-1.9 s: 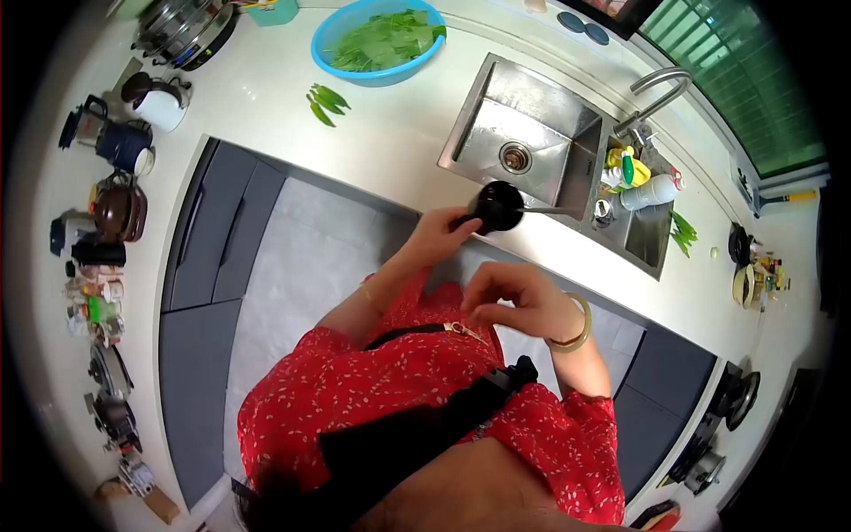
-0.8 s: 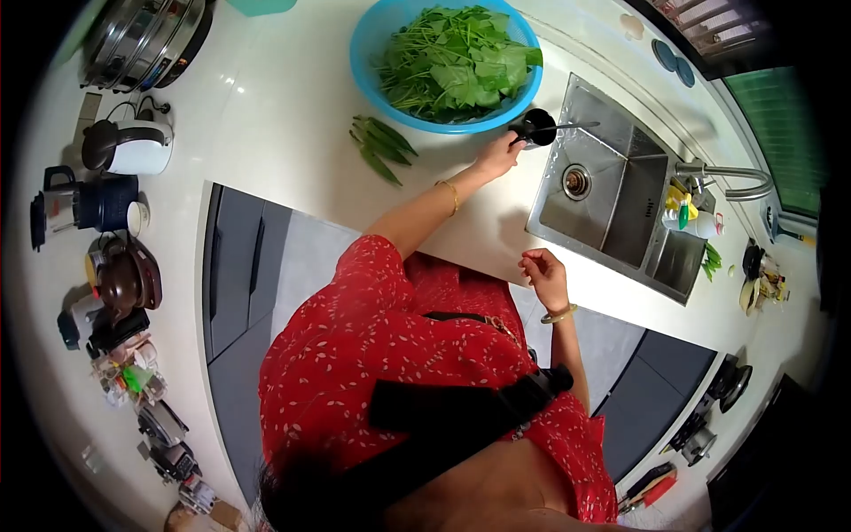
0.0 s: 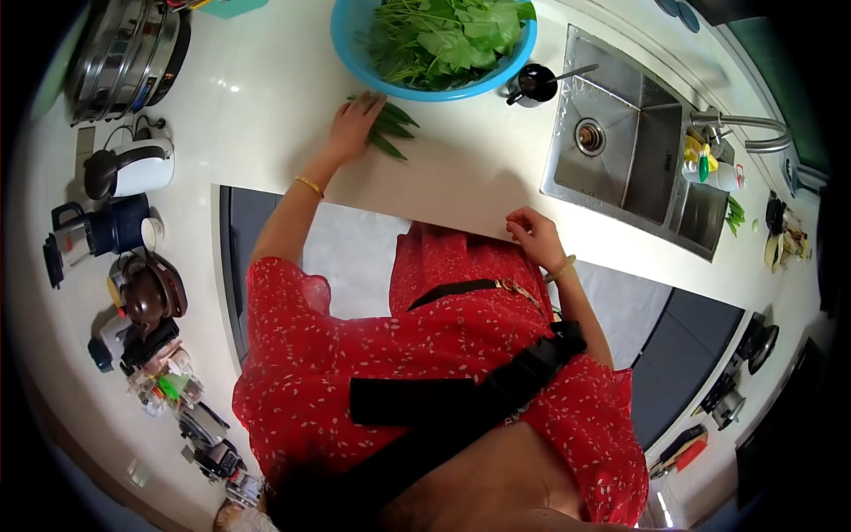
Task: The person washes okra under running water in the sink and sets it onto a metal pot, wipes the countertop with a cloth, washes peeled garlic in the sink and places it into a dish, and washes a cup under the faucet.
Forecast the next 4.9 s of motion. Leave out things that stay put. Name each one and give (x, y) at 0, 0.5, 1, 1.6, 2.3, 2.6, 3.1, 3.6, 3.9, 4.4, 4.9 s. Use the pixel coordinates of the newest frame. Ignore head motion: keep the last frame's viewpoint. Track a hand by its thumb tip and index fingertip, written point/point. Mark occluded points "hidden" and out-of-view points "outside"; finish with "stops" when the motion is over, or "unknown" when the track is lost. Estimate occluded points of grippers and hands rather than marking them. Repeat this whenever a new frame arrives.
bunch of green okra: (384, 125) (423, 128) (580, 193) (650, 98) (641, 37) (632, 42) (619, 37) (615, 33) (618, 32) (644, 64) (658, 49)
metal faucet lever: (756, 365) (756, 365) (756, 365) (756, 365) (694, 64) (673, 65) stops
left hand: (365, 134)/(383, 100) (409, 151)/(400, 130) (551, 198)/(550, 187) (630, 99)/(634, 102) (622, 48)/(626, 52) (616, 49)/(617, 52) (599, 43)/(602, 47) (593, 43)/(595, 45) (596, 44)/(601, 47) (616, 53)/(609, 43) (623, 33)/(621, 37)
right hand: (513, 225)/(512, 220) (542, 231)/(541, 226) (570, 277)/(570, 274) (686, 184)/(688, 180) (695, 88)/(694, 77) (649, 68)/(647, 58) (624, 55)/(623, 47) (617, 51)/(612, 46) (622, 52)/(618, 44) (635, 34)/(631, 36) (704, 125)/(707, 116)

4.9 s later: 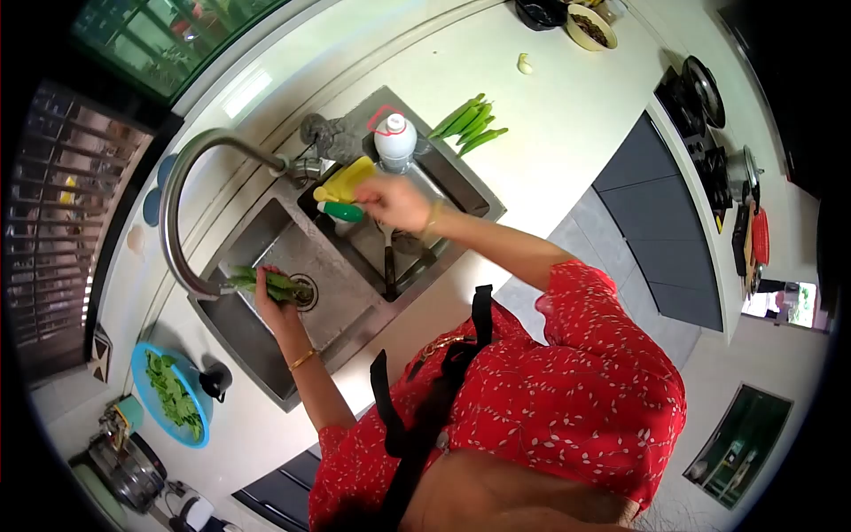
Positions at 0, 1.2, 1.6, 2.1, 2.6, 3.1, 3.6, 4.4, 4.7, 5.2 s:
bunch of green okra: (269, 283) (367, 264) (446, 221) (440, 188) (306, 280) (245, 285) (274, 259) (275, 249) (271, 243) (261, 240)
bunch of green okra: (471, 124) (447, 159) (476, 155) (461, 171) (309, 253) (244, 261) (290, 247) (286, 227) (285, 221) (272, 223)
left hand: (258, 271)/(262, 269) (351, 249)/(360, 240) (455, 207)/(454, 206) (444, 172)/(444, 172) (305, 267)/(302, 253) (230, 291)/(235, 276) (263, 252)/(267, 242) (255, 246)/(262, 223) (249, 244)/(260, 204) (254, 246)/(261, 217)
right hand: (371, 204)/(361, 194) (455, 179)/(449, 158) (481, 171)/(489, 150) (462, 184)/(462, 174) (292, 237)/(304, 237) (233, 237)/(239, 247) (256, 230)/(253, 224) (267, 183)/(265, 185) (309, 184)/(284, 209) (283, 186)/(286, 194)

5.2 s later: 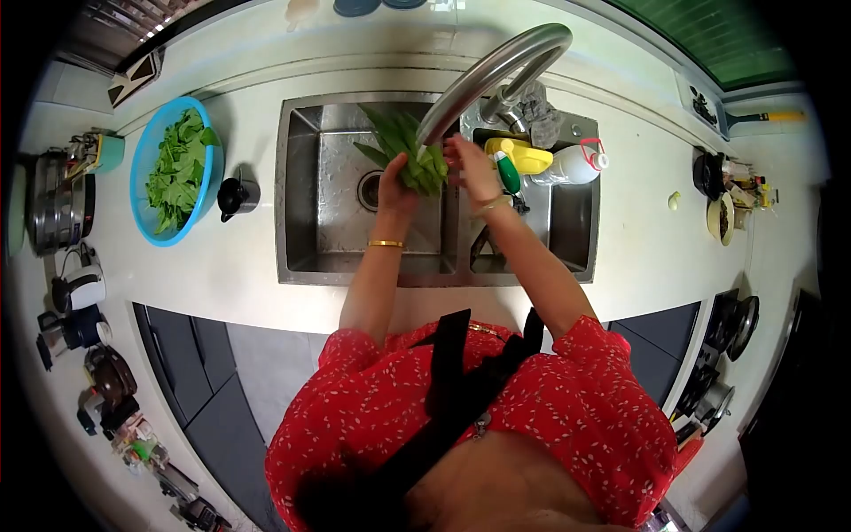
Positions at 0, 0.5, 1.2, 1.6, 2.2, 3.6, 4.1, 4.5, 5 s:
bunch of green okra: (404, 156) (413, 175) (475, 193) (597, 239) (670, 234) (665, 231) (678, 244) (714, 323) (708, 427)
bunch of green okra: (420, 152) (420, 176) (476, 192) (593, 233) (667, 227) (658, 228) (671, 240) (709, 316) (707, 424)
metal faucet lever: (513, 118) (528, 111) (547, 135) hidden hidden hidden hidden hidden hidden
left hand: (398, 156)/(417, 141) (395, 176)/(414, 156) (468, 193)/(480, 188) (590, 235)/(596, 220) (673, 226)/(672, 217) (666, 220)/(664, 218) (683, 238)/(679, 229) (720, 321)/(720, 313) (714, 427)/(711, 430)
right hand: (456, 140)/(449, 144) (523, 109)/(545, 106) (490, 208)/(507, 180) (618, 273)/(624, 247) (675, 296)/(674, 289) (679, 291)/(680, 287) (687, 337)/(682, 339) (662, 407)/(659, 405) (623, 449)/(620, 447)

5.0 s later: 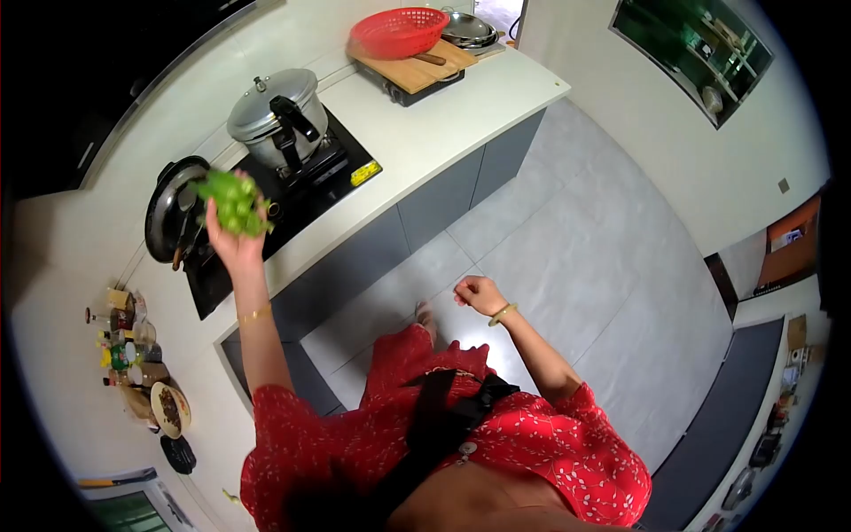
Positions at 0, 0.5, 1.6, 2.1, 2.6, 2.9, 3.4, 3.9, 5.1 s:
bunch of green okra: (233, 205) (415, 10) (463, 37) (460, 33) (460, 33) hidden hidden hidden hidden
bunch of green okra: (239, 199) (420, 6) (463, 35) (458, 31) (458, 31) hidden hidden hidden hidden
left hand: (211, 202)/(234, 173) outside (462, 25)/(462, 33) (459, 47)/(462, 52) (387, 122)/(372, 120) (327, 181)/(309, 184) (300, 370)/(289, 380) (325, 517)/(317, 517) outside
right hand: (459, 289)/(459, 294) (522, 179)/(520, 183) (548, 104)/(547, 108) (467, 66)/(463, 73) (355, 127)/(357, 134) (295, 196)/(298, 207) (244, 359)/(253, 373) (266, 502)/(274, 507) outside

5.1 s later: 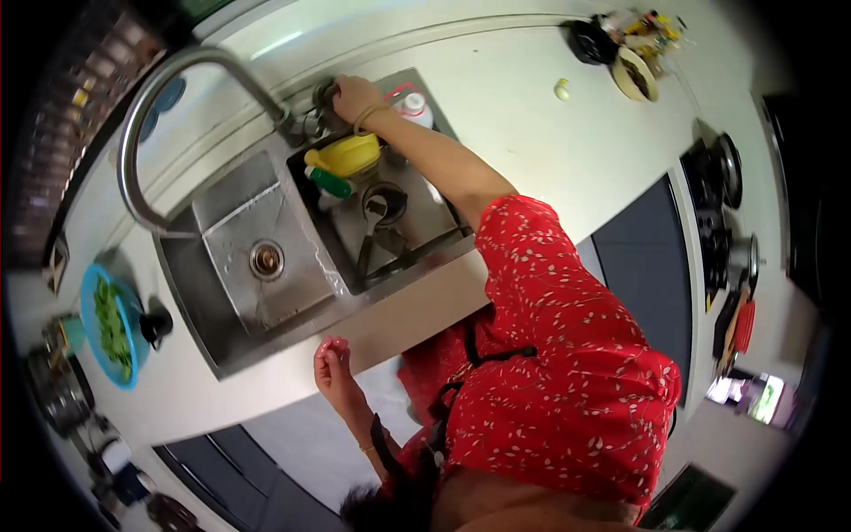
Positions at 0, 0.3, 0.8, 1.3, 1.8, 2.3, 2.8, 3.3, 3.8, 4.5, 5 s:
gray cleaning cloth: (327, 98) (444, 40) (652, 136) (626, 180) (581, 154) (449, 140) (442, 178) (397, 127) (487, 100) (378, 103) (387, 186)
peeled garlic with a green stem: (562, 89) (562, 89) (562, 89) (562, 89) (515, 97) (358, 139) (281, 190) (281, 158) (286, 129) (291, 122) (258, 153)
left hand: (326, 352)/(330, 342) (339, 291)/(341, 276) (485, 209)/(487, 202) (507, 133)/(501, 131) (516, 115)/(510, 108) (369, 177)/(361, 168) (304, 224)/(300, 215) (300, 202)/(296, 197) (299, 178)/(297, 175) (308, 167)/(305, 164) (280, 187)/(282, 184)
right hand: (336, 95)/(341, 91) outside (677, 105)/(673, 104) (628, 175)/(643, 170) (576, 160)/(580, 140) (449, 138)/(446, 126) (431, 210)/(429, 184) (403, 126)/(402, 119) (480, 93)/(489, 82) (384, 100)/(368, 105) (395, 183)/(378, 180)

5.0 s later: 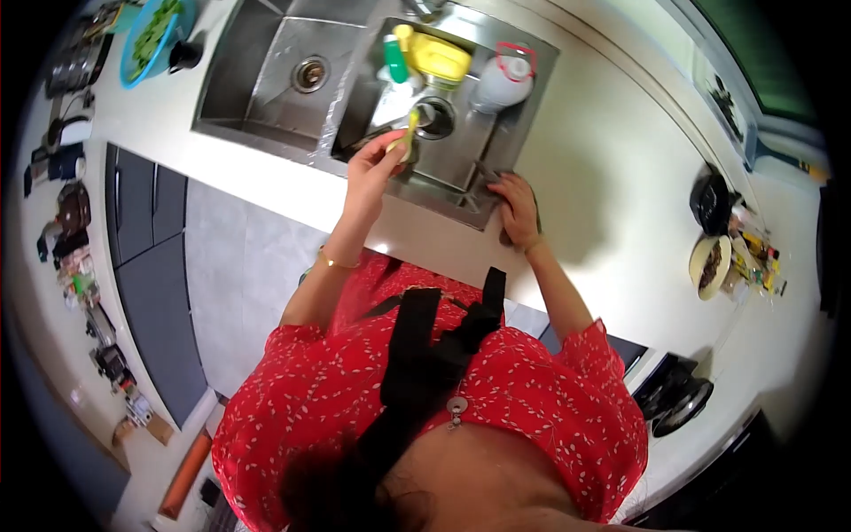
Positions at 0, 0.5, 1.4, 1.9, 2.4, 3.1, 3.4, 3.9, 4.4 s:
gray cleaning cloth: (500, 199) (374, 172) (297, 153) (351, 40) outside (338, 10) (300, 38) (287, 50) (273, 80)
peeled garlic with a green stem: (404, 138) (257, 130) (198, 139) (223, 109) (266, 33) outside (281, 27) (268, 34) (263, 44)
metal faucet lever: (445, 18) (445, 18) (445, 18) (445, 18) (458, 7) outside (439, 3) stops
left hand: (402, 146)/(405, 135) (248, 131)/(264, 125) (195, 142)/(208, 132) (218, 110)/(233, 103) (264, 29)/(282, 25) (299, 2)/(307, 4) (278, 17)/(295, 12) (268, 26)/(279, 28) (260, 37)/(272, 39)
right hand: (508, 201)/(497, 187) (385, 196)/(380, 178) (299, 176)/(293, 156) (350, 57)/(347, 41) outside outside (305, 28)/(320, 10) (284, 33)/(302, 22) (276, 47)/(289, 31)

